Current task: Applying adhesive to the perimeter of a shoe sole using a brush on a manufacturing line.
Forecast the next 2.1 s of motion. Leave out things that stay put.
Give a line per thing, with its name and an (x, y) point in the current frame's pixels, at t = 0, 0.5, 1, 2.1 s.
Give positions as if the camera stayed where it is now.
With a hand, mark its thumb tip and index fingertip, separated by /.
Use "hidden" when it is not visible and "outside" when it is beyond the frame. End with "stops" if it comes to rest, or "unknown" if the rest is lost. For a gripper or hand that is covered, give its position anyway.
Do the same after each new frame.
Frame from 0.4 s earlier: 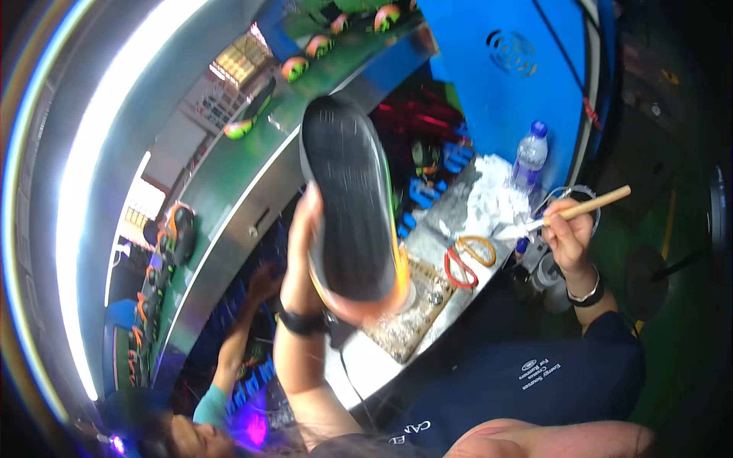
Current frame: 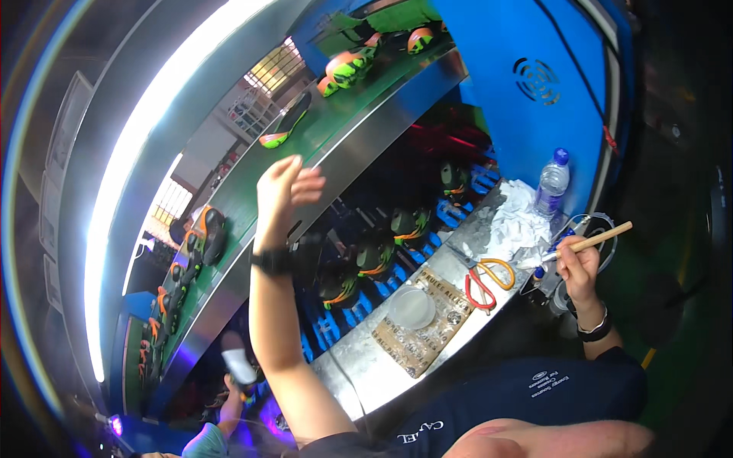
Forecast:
black shoe sole with orange and green edge: (210, 235) (209, 235) (185, 247) (346, 379)
wooden-handled glue brush: (586, 243) (556, 241) (549, 242) (423, 279)
left hand: (298, 158)/(301, 158) (225, 243)/(213, 244) (170, 244)/(163, 249) (334, 384)/(356, 365)
right hand: (566, 248)/(562, 247) (531, 252)/(528, 250) (524, 255)/(521, 253) (415, 297)/(419, 293)

